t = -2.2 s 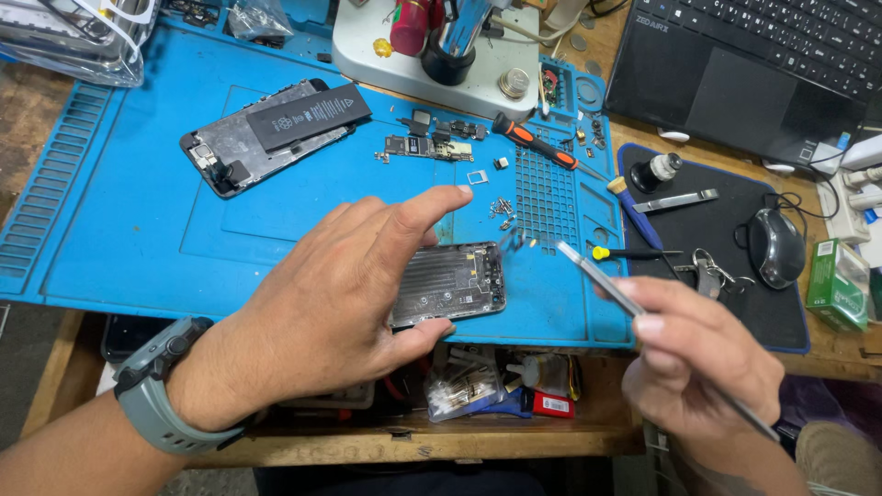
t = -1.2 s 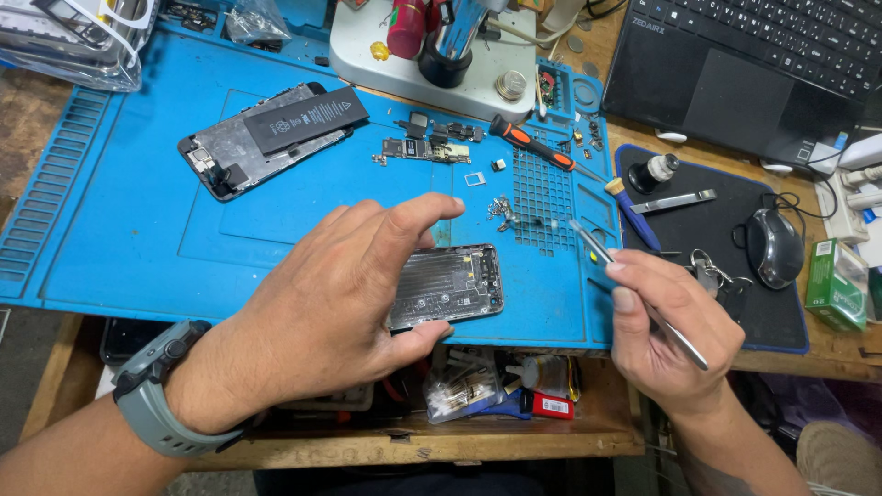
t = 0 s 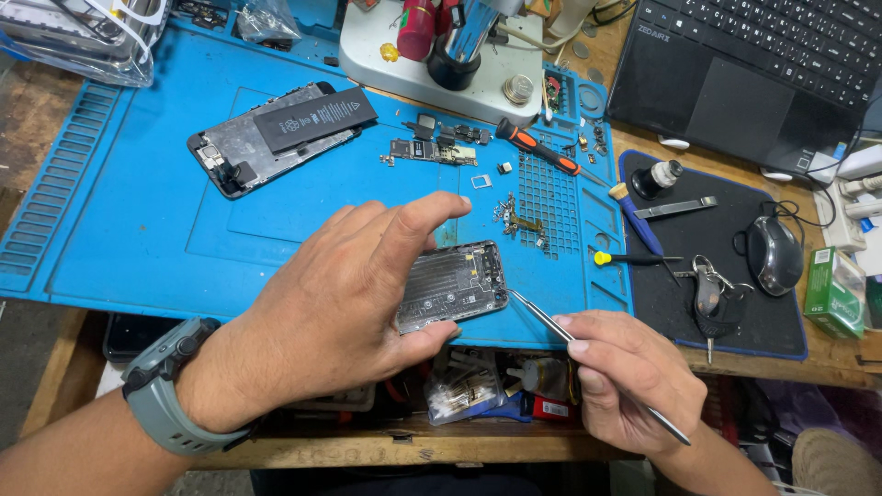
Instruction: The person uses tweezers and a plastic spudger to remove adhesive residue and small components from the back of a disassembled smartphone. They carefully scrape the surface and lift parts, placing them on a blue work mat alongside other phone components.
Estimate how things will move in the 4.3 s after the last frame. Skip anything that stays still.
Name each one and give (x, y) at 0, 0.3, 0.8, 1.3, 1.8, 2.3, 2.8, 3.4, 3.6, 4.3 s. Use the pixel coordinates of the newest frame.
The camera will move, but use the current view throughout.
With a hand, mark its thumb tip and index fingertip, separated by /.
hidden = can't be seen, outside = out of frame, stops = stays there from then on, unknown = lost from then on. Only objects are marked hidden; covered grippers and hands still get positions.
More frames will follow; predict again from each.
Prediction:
phone back housing: (438, 287) (439, 286) (441, 288) (475, 281) (480, 286) (472, 282) (474, 283) (478, 290) (471, 294) (477, 286)
curved metal tweezers: (599, 366) (619, 346) (613, 281) (690, 144) (578, 249) (560, 240) (559, 241) (602, 215) (596, 221) (568, 246)
left hand: (450, 332)/(463, 204) (451, 332)/(462, 201) (447, 330)/(463, 206) (465, 334)/(489, 201) (449, 332)/(478, 176) (476, 352)/(476, 247) (473, 340)/(476, 246) (473, 341)/(481, 236) (461, 345)/(451, 230) (480, 370)/(485, 255)
right hand: (580, 359)/(581, 338) (610, 340)/(603, 318) (596, 280)/(592, 259) (767, 215)/(703, 181) (587, 272)/(585, 236) (583, 257)/(584, 231) (577, 255)/(580, 233) (606, 231)/(613, 207) (600, 235)/(610, 208) (573, 264)/(579, 239)

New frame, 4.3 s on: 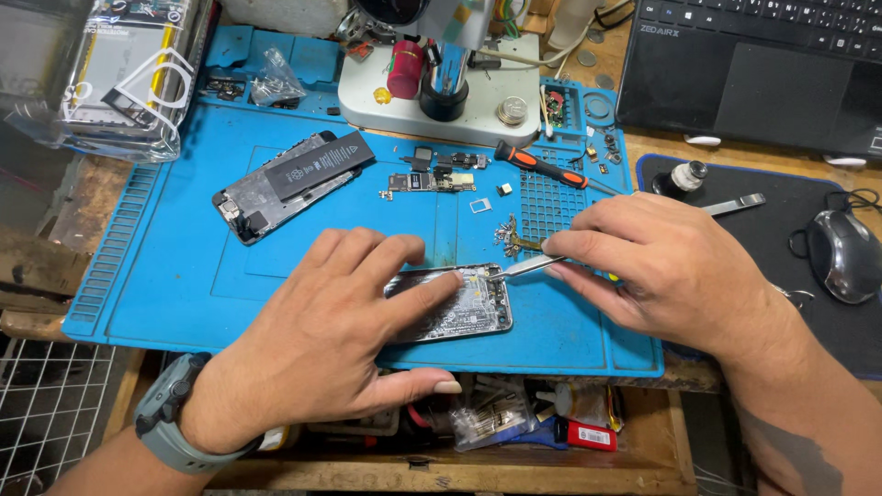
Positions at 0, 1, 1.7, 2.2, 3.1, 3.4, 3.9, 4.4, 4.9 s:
phone back housing: (444, 304) (438, 307) (448, 304) (454, 297) (453, 304) (448, 308) (453, 295) (456, 290) (448, 288)
curved metal tweezers: (549, 258) (563, 235) (573, 234) (552, 246) (558, 234) (556, 238) (560, 266) (516, 298) (520, 291)
left hand: (451, 384)/(449, 275) (427, 369)/(410, 246) (399, 356)/(375, 277) (405, 345)/(382, 278) (403, 353)/(380, 279) (399, 358)/(374, 280) (401, 346)/(380, 270) (401, 341)/(381, 270) (402, 344)/(374, 266)
right hand: (558, 276)/(557, 250) (587, 246)/(584, 223) (581, 247)/(592, 212) (558, 259)/(564, 229) (567, 240)/(579, 225) (562, 243)/(577, 225) (562, 264)/(582, 244) (528, 303)/(550, 275) (527, 297)/(550, 273)

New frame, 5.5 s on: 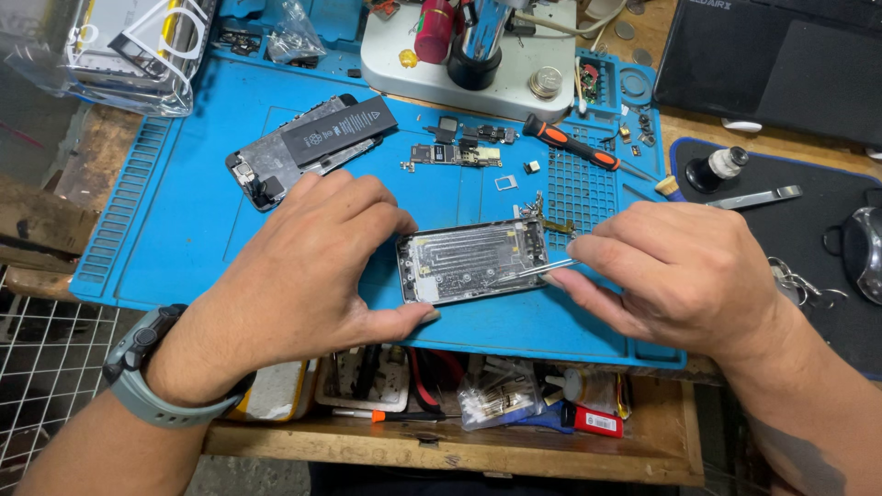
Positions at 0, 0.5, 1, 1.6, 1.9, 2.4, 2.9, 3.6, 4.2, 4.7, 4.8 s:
curved metal tweezers: (557, 266) (542, 275) (540, 276) (541, 276) (540, 277) (541, 276) (543, 276) (561, 261) (609, 215) (617, 236) (600, 284)
right hand: (558, 273)/(585, 257) (554, 279)/(581, 261) (552, 280)/(582, 264) (548, 284)/(572, 267) (545, 285)/(570, 264) (552, 279)/(581, 266) (551, 278)/(582, 267) (553, 269)/(587, 261) (604, 212)/(639, 203) (604, 250)/(634, 200) (581, 318)/(578, 236)

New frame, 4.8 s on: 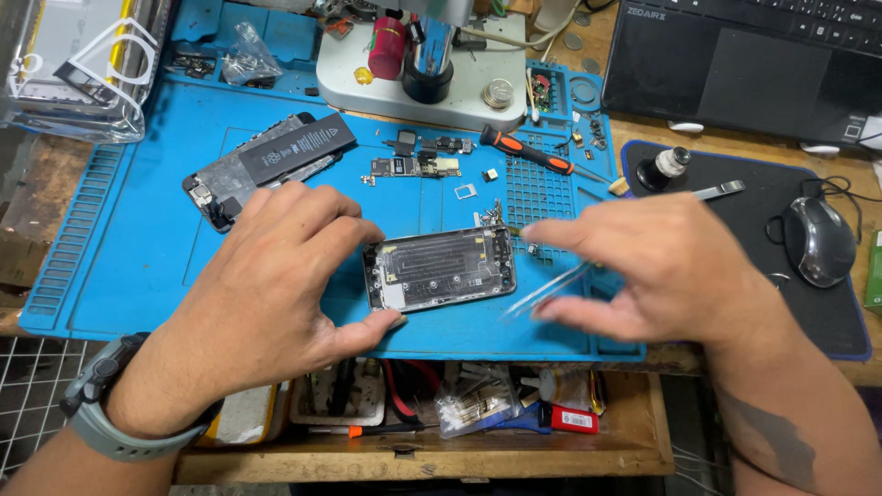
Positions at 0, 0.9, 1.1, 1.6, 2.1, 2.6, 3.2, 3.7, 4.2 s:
phone back housing: (440, 270) (439, 273) (438, 270) (437, 270) (439, 271) (434, 277) (452, 267) (403, 194) (389, 192)
curved metal tweezers: (558, 284) (582, 275) (589, 242) (595, 225) (613, 211) (681, 203) (674, 241) (513, 331) (478, 317)
left hand: (391, 315)/(370, 240) (389, 316)/(374, 244) (387, 313)/(373, 239) (390, 314)/(373, 239) (395, 313)/(374, 237) (394, 326)/(371, 244) (401, 306)/(399, 239) (367, 255)/(339, 166) (360, 250)/(344, 161)
right hand: (542, 317)/(535, 239) (568, 285)/(571, 217) (570, 245)/(586, 190) (570, 220)/(598, 173) (589, 230)/(616, 163) (701, 185)/(718, 167) (607, 234)/(645, 175) (501, 297)/(498, 280) (471, 302)/(466, 281)

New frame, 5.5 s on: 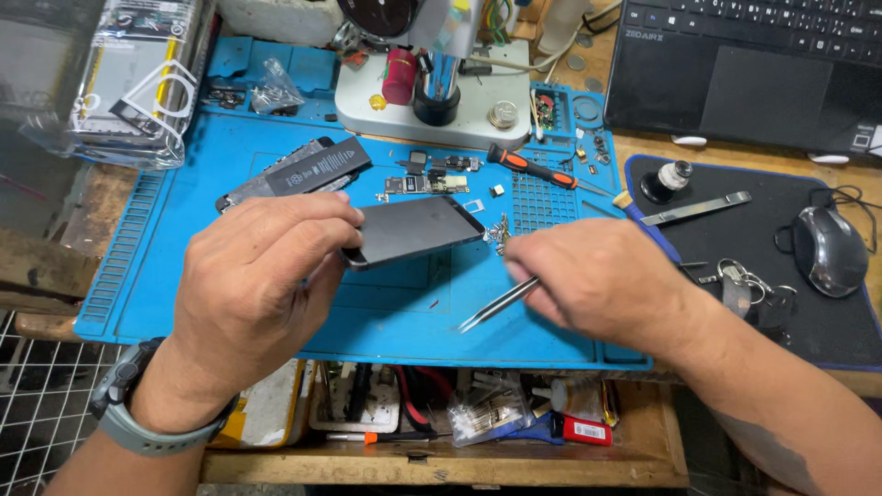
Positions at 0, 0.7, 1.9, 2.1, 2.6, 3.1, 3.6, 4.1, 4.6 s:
phone back housing: (411, 230) (455, 270) (453, 276) (431, 249) (419, 295) (440, 303) (465, 320) (457, 319) (463, 309)
curved metal tweezers: (503, 300) (557, 251) (533, 301) (584, 286) (589, 244) (533, 295) (541, 327) (553, 252) (520, 248)
left hand: (338, 248)/(349, 231) (392, 308)/(372, 317) (417, 316)/(433, 226) (411, 298)/(344, 158) (437, 351)/(429, 245) (465, 366)/(422, 262) (445, 388)/(440, 259) (418, 379)/(386, 267) (424, 359)/(384, 282)
right hand: (519, 281)/(518, 259) (514, 309)/(508, 186) (500, 323)/(518, 232) (545, 345)/(563, 228) (593, 223)/(575, 187) (495, 370)/(531, 287) (518, 372)/(562, 310) (577, 255)/(583, 237) (549, 263)/(546, 236)

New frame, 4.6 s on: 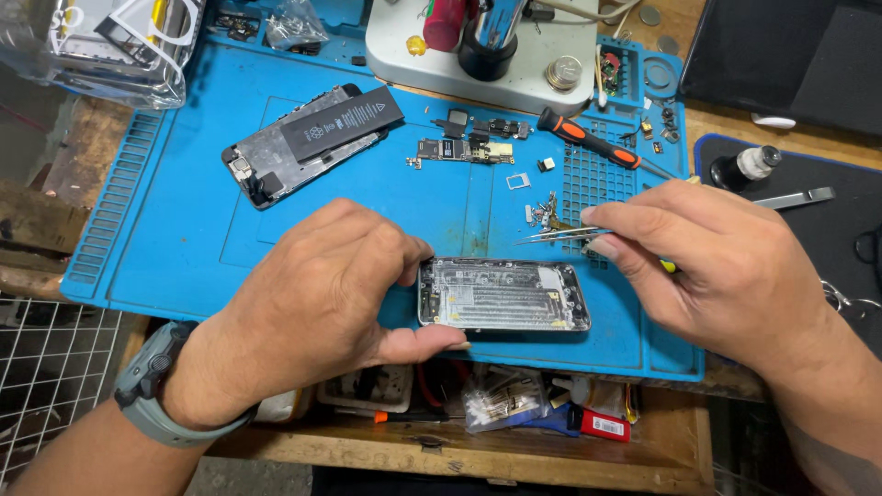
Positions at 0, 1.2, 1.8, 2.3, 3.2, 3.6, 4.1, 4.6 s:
phone back housing: (502, 295) (510, 291) (537, 295) (515, 301) (515, 306) (513, 304) stops
curved metal tweezers: (576, 233) (671, 324) (682, 289) stops
black screwdriver with yellow cap: (670, 266) (670, 266) (701, 260) (624, 350) (482, 322) (477, 323) (470, 323) (449, 332)
left hand: (451, 345)/(416, 259) (455, 323)/(446, 271) (434, 324)/(462, 283) (451, 349)/(461, 316) (450, 347)/(464, 314) (449, 349)/(462, 316) (450, 348)/(461, 316) (450, 352)/(445, 330)
right hand: (596, 249)/(598, 219) (702, 341)/(695, 305) (697, 282)/(700, 250) (661, 363)/(701, 343) (551, 343)/(564, 343) unknown

